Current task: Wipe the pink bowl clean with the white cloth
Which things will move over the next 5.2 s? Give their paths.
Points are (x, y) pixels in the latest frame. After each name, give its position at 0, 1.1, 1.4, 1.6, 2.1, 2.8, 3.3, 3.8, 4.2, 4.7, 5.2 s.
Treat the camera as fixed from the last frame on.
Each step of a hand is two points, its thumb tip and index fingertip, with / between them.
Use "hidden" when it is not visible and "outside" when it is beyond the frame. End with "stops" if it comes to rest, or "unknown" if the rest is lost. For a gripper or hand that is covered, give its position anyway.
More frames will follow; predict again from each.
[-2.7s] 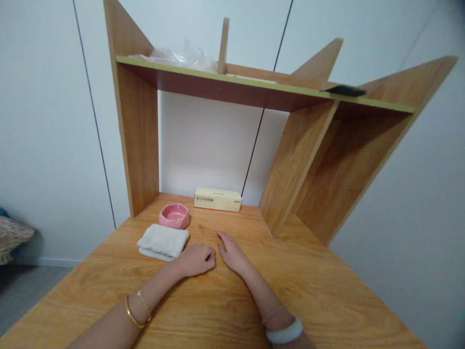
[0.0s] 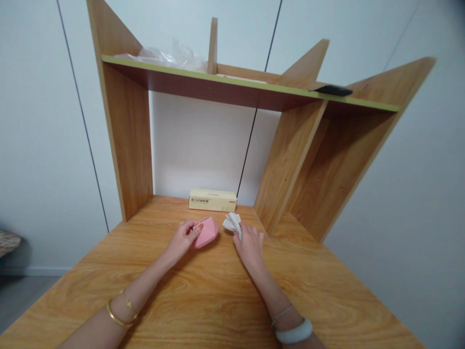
pink bowl: (205, 233) (202, 233) (204, 233) (201, 231) (204, 232) (204, 227) (200, 228) (197, 227) (196, 229) (197, 229) (199, 231)
white cloth: (233, 225) (218, 228) (221, 231) (213, 230) (219, 231) (202, 232) (196, 240) (204, 243) (215, 238) (216, 238) (222, 236)
left hand: (203, 226)/(201, 234) (207, 233)/(205, 241) (207, 232)/(206, 241) (202, 228)/(204, 235) (202, 228)/(203, 234) (198, 228)/(199, 226) (188, 224)/(195, 224) (184, 225)/(190, 219) stops
right hand: (238, 233)/(237, 229) (221, 239)/(217, 232) (222, 239)/(218, 232) (216, 245)/(210, 237) (219, 241)/(216, 229) (199, 251)/(199, 236) (196, 258)/(193, 245) (205, 253)/(203, 244) (217, 246)/(215, 239) (217, 244)/(215, 241) (223, 241)/(221, 237)

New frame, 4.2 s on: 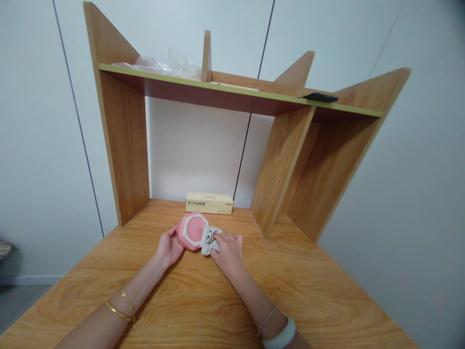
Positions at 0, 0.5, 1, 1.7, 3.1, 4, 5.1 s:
pink bowl: (193, 232) (193, 232) (195, 234) (202, 241) (201, 238) (200, 236) (201, 244)
white cloth: (211, 240) (211, 240) (217, 238) (221, 232) (223, 232) (209, 245) (222, 235)
left hand: (180, 228)/(185, 221) (180, 226)/(183, 222) (182, 227)/(184, 223) (198, 231)/(196, 239) (192, 228)/(192, 228) (190, 226)/(191, 226) (196, 232)/(191, 241)
right hand: (213, 248)/(211, 242) (214, 247)/(212, 243) (220, 244)/(217, 240) (222, 240)/(216, 234) (227, 236)/(222, 230) (209, 252)/(207, 249) (224, 242)/(219, 237)

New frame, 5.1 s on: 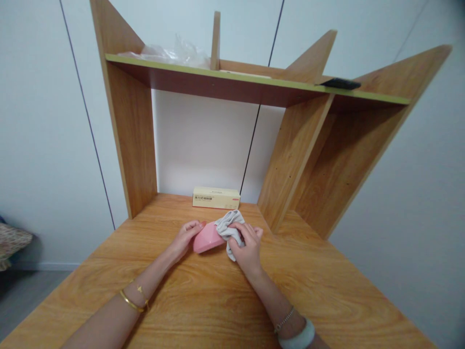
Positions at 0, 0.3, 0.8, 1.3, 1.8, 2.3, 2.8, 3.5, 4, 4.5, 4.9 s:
pink bowl: (209, 238) (209, 237) (211, 239) (217, 244) (215, 242) (215, 241) (216, 234) (212, 231) stops
white cloth: (231, 230) (233, 233) (233, 237) (236, 231) (237, 232) (235, 237) (235, 233) (234, 233) (222, 236) (220, 237) (215, 244)
left hand: (205, 226)/(200, 234) (203, 226)/(199, 233) (207, 229)/(199, 239) (221, 247)/(213, 255) (218, 255)/(209, 218) (215, 260)/(213, 228) (214, 259)/(210, 215) (213, 239)/(214, 214) (211, 232)/(208, 211) (212, 233)/(213, 214) (210, 233)/(212, 214)
right hand: (232, 236)/(228, 231) (234, 233)/(228, 229) (233, 234)/(229, 233) (239, 230)/(233, 227) (239, 230)/(235, 228) (236, 233)/(233, 232) (237, 232)/(232, 227) (235, 233)/(232, 230) (220, 243)/(214, 230) (212, 243)/(212, 245) (208, 249)/(205, 246)

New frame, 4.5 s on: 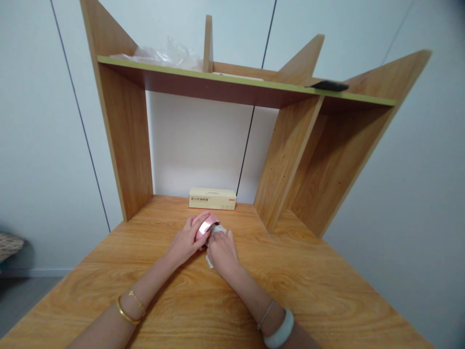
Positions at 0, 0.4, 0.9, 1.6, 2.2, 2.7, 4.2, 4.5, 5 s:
white cloth: (216, 238) (210, 245) (219, 235) (214, 253) (212, 241) (213, 243) (216, 255) stops
left hand: (207, 234)/(208, 215) (206, 233)/(208, 215) (211, 239)/(211, 218) (210, 243)/(205, 213) (206, 245)/(203, 216) (207, 247)/(199, 219) (215, 248)/(207, 228) (214, 249)/(206, 230) (211, 250)/(203, 232)
right hand: (208, 244)/(208, 246) (204, 250)/(201, 247) (216, 239)/(213, 238) (210, 247)/(207, 243) (212, 242)/(208, 239) (210, 247)/(204, 243) (216, 242)/(213, 241) (216, 245)/(209, 244) (210, 246)/(205, 246)

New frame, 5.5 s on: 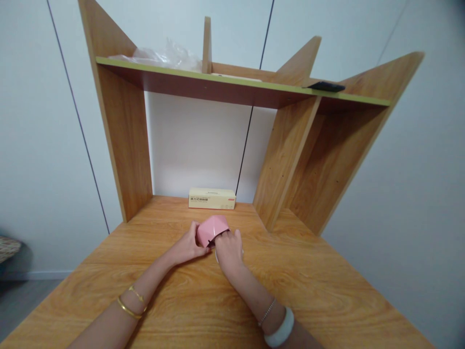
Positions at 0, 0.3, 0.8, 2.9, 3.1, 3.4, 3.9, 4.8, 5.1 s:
white cloth: (217, 254) (217, 252) (223, 242) (222, 228) (223, 231) (218, 233) (220, 230) (216, 251) (217, 229)
left hand: (212, 250)/(205, 232) (214, 249)/(205, 231) (215, 248)/(204, 217) (208, 230)/(202, 219) unknown
right hand: (218, 239)/(216, 242) (216, 244)/(212, 245) (213, 249)/(207, 245) (217, 235)/(213, 237) (216, 240)/(213, 242) (213, 244)/(207, 241) (215, 235)/(214, 237) (213, 244)/(207, 245) (216, 236)/(214, 231)

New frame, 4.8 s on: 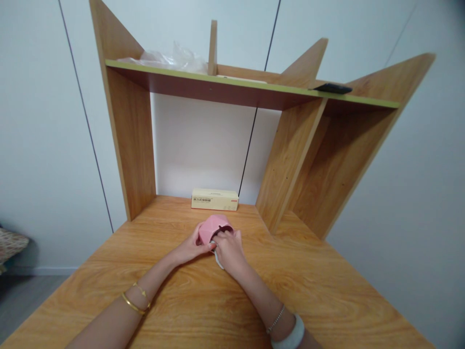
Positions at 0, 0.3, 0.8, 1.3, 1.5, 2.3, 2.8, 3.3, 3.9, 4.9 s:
pink bowl: (215, 232) (214, 231) (214, 232) (215, 233) (215, 232) (216, 232) (215, 232) (197, 220) (209, 222) (240, 226)
white cloth: (219, 252) (220, 230) (218, 235) (217, 234) (217, 237) (225, 238) (218, 237) (225, 232) (216, 262) (216, 262)
left hand: (215, 245)/(213, 224) (213, 238)/(210, 223) (212, 239)/(210, 224) (212, 238)/(211, 226) (215, 243)/(213, 226) (215, 242)/(214, 226) (214, 236)/(213, 226) (190, 218)/(195, 216) (200, 223)/(204, 219) (213, 236)/(218, 237)
right hand: (216, 245)/(210, 246) (219, 237)/(217, 232) (215, 245)/(211, 241) (215, 244)/(210, 238) (216, 239)/(216, 233) (216, 247)/(216, 245) (216, 248)/(211, 244) (230, 233)/(225, 229) (226, 228)/(228, 221) (251, 225)/(247, 225)

